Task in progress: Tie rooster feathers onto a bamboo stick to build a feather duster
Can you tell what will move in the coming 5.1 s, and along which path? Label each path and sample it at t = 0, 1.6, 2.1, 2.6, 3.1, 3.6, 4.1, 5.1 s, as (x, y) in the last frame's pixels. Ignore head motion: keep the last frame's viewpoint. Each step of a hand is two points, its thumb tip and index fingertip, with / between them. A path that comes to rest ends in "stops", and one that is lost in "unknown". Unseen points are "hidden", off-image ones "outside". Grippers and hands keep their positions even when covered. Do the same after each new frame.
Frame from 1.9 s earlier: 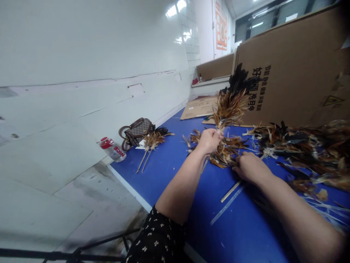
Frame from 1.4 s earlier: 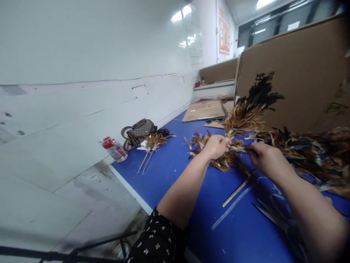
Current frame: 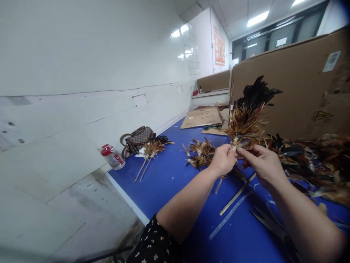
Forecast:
brown and black feather duster on a bamboo stick: (247, 123) (256, 131) (255, 131) (254, 131) (255, 131) (259, 133) (259, 133) (258, 121)
small tuft of brown feathers: (246, 143) (252, 144) (253, 149) (253, 151) hidden hidden hidden hidden
left hand: (236, 148)/(236, 155) (240, 158)/(240, 163) (239, 157)/(242, 161) (239, 159)/(246, 165) (239, 158)/(239, 163) (240, 161)/(241, 165) (240, 161)/(241, 165) (248, 151)/(242, 158)
right hand: (236, 148)/(241, 153) (238, 144)/(246, 154) (238, 148)/(241, 153) (235, 154)/(239, 160) (239, 148)/(247, 157) (242, 149)/(250, 158) (242, 149)/(249, 159) (239, 148)/(240, 149)

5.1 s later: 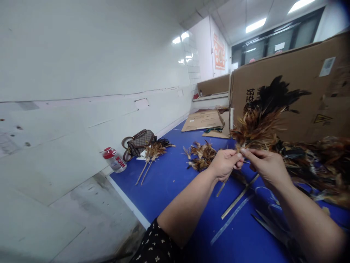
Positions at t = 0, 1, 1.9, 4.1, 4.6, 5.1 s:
brown and black feather duster on a bamboo stick: (257, 124) (220, 111) (225, 108) (247, 121) (240, 119) (236, 113)
small tuft of brown feathers: hidden (220, 171) (217, 185) (242, 140) hidden hidden
left hand: (248, 154)/(242, 161) (221, 135)/(218, 144) (219, 135)/(220, 141) (243, 151)/(235, 159) (236, 146)/(234, 152) (232, 143)/(232, 150)
right hand: (240, 151)/(241, 152) (224, 177)/(223, 177) (225, 190)/(226, 191) (238, 151)/(243, 156) (245, 146)/(252, 154) (284, 225)/(279, 226)

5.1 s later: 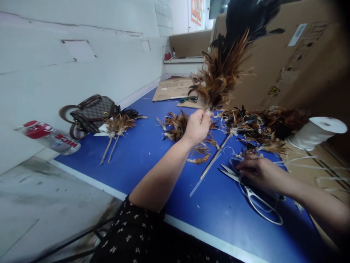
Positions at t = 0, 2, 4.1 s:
brown and black feather duster on a bamboo stick: (221, 72) (269, 97) (259, 115)
white plastic tying string: (236, 156) (258, 147) (242, 157)
left hand: (212, 109)/(211, 116) (251, 146)/(242, 154) (240, 146)/(235, 153)
right hand: (240, 169)/(236, 170) (272, 147)/(270, 146) (247, 159)/(248, 164)

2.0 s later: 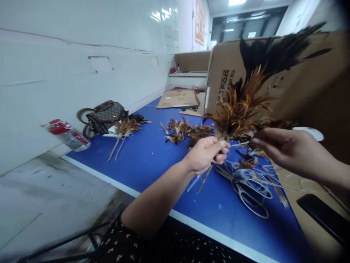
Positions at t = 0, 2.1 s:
brown and black feather duster on a bamboo stick: (244, 107) (245, 121)
white plastic tying string: (241, 144) (232, 156)
right hand: (250, 143)/(252, 145) (237, 158)/(238, 163)

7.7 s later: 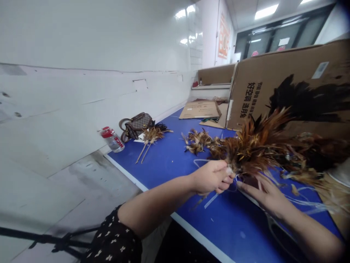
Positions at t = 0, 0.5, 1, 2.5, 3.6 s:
brown and black feather duster on a bamboo stick: (258, 142) (240, 144) (239, 148) (251, 160) (247, 177)
white plastic tying string: (236, 180) (231, 175) (227, 181) (226, 182) (222, 183)
left hand: (240, 169)/(229, 176) (231, 168)/(221, 174) (231, 171)/(223, 178) (227, 188)/(224, 187) (217, 189)/(215, 189)

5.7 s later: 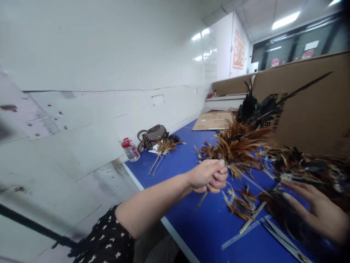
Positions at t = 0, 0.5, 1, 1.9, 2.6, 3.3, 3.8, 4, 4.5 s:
brown and black feather duster on a bamboo stick: (241, 143) (270, 162) (294, 176) (267, 177) (273, 196) (222, 152) (300, 228) (257, 137) (273, 146)
white plastic tying string: (252, 181) (265, 218) (282, 242) (249, 201) (239, 201) (250, 170) (230, 197) (276, 183) (271, 200)
left hand: (231, 161)/(220, 172) (259, 184)/(247, 199) (275, 202)/(259, 215) (250, 197)/(242, 207) (227, 201)/(228, 200) (197, 151)/(195, 151) (240, 212)/(209, 199) (230, 165)/(216, 173) (262, 179)/(252, 188)
right hand: (280, 193)/(278, 187) (259, 191)/(257, 201) (265, 197)/(275, 218) (253, 198)/(271, 225) (240, 210)/(242, 223) (297, 190)/(289, 195) unknown

